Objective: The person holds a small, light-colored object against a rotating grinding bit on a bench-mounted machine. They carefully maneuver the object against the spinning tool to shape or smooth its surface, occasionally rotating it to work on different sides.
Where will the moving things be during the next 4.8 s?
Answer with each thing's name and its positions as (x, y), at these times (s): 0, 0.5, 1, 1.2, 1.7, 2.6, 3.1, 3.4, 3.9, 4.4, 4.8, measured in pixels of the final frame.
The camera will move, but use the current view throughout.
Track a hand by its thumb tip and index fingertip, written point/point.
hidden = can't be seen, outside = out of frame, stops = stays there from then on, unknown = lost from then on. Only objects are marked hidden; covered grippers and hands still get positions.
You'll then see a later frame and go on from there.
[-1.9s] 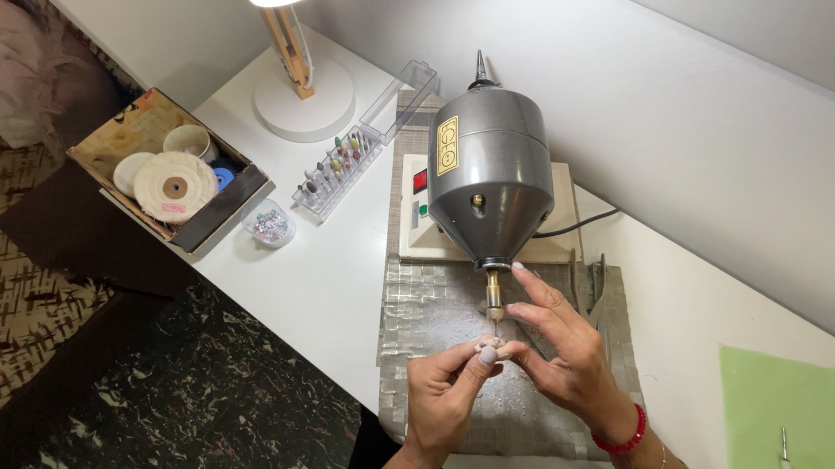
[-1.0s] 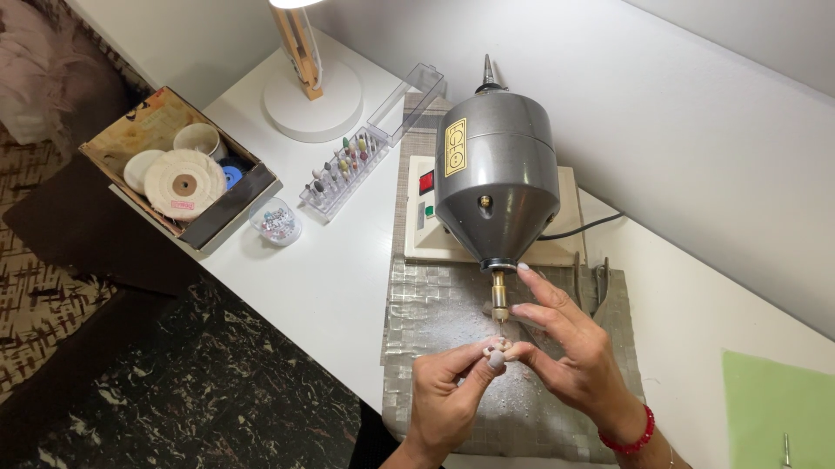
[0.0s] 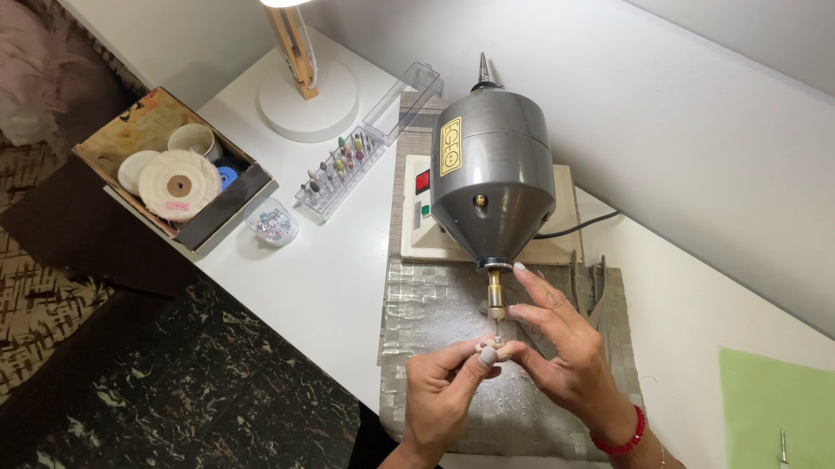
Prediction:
left hand: (490, 356)/(495, 343) (492, 356)/(495, 338) (489, 359)/(494, 340) (489, 357)/(491, 338) (503, 359)/(506, 341) (492, 354)/(497, 339) (492, 357)/(501, 345) (495, 353)/(506, 351) stops

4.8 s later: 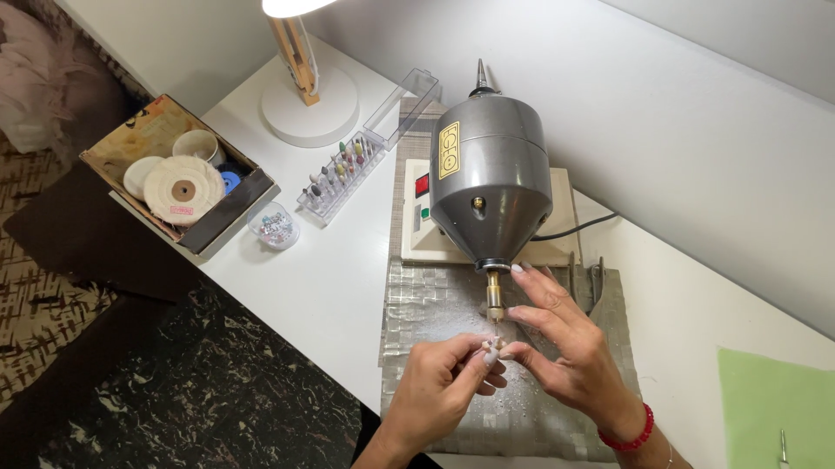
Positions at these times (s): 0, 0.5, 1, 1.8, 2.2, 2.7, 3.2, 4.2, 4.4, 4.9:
left hand: (492, 356)/(504, 354) (491, 354)/(506, 355) (490, 358)/(505, 357) (491, 355)/(504, 351) (490, 358)/(503, 354) (495, 357)/(504, 351) (503, 363)/(509, 349) (494, 373)/(471, 318) (493, 386)/(479, 324) (486, 352)/(485, 343)
right hand: (507, 350)/(509, 317) (511, 348)/(509, 318) (508, 353)/(508, 319) (507, 350)/(509, 319) (504, 352)/(509, 320) (507, 353)/(511, 321) (513, 345)/(510, 320) (484, 370)/(493, 356) (491, 357)/(492, 350) (513, 346)/(504, 342)

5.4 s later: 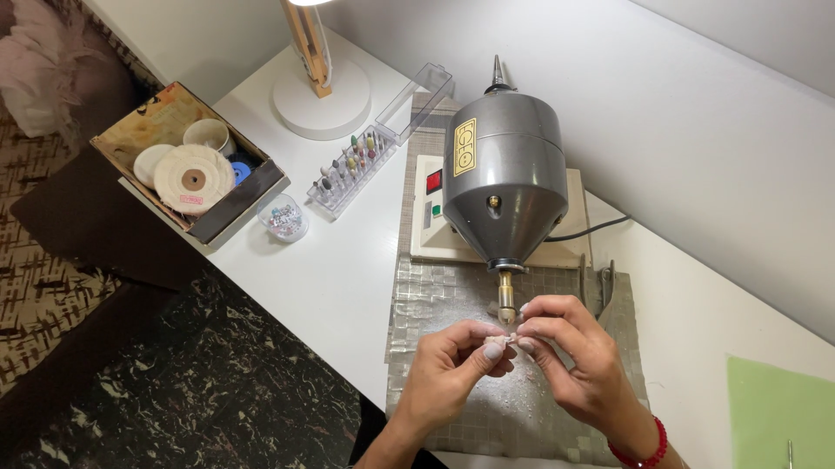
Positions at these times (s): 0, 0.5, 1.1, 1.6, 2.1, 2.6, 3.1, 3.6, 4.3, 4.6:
left hand: (501, 346)/(507, 338) (504, 349)/(511, 344) (503, 348)/(508, 343) (507, 349)/(510, 343) (509, 348)/(512, 344) (507, 348)/(512, 344) (496, 342)/(506, 341) (494, 355)/(496, 346) (484, 349)/(493, 332) (491, 364)/(499, 346)
right hand: (526, 339)/(523, 333) (528, 342)/(525, 338) (530, 342)/(525, 338) (533, 341)/(527, 338) (530, 341)/(526, 339) (528, 340)/(525, 338) (521, 351)/(520, 347) (512, 373)/(526, 383) (512, 363)/(510, 376) (517, 374)/(510, 374)

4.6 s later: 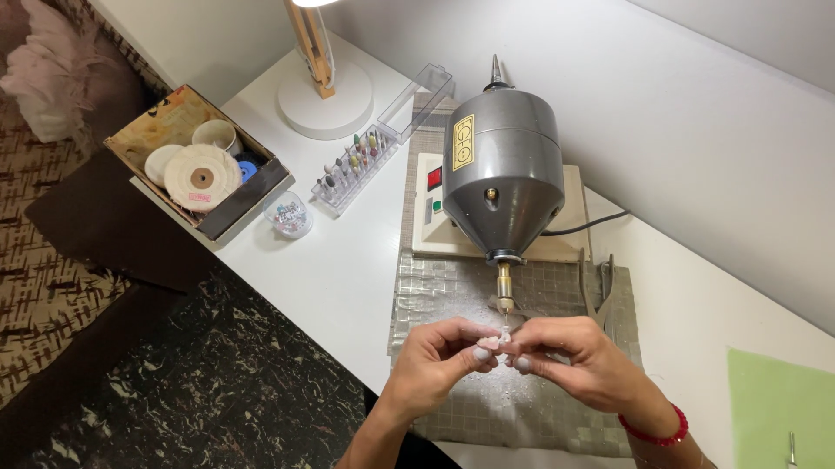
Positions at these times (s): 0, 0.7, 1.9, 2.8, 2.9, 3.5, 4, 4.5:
small pink partial denture: (498, 344) (504, 335) (501, 346) (568, 318) (577, 313) (619, 315) hidden hidden
left hand: (490, 351)/(498, 335) (497, 340)/(504, 327) (485, 357)/(491, 332) (477, 242)/(458, 162) (446, 223)/(450, 179) (510, 286)/(533, 248) (534, 320)/(564, 318) (520, 317)/(544, 325)
right hand: (514, 360)/(508, 361) (524, 346)/(515, 348) (521, 352)/(488, 349) (586, 330)/(580, 334) (589, 327)/(591, 331) (624, 333)/(632, 339) (589, 311)/(634, 290) (619, 325)/(637, 292)

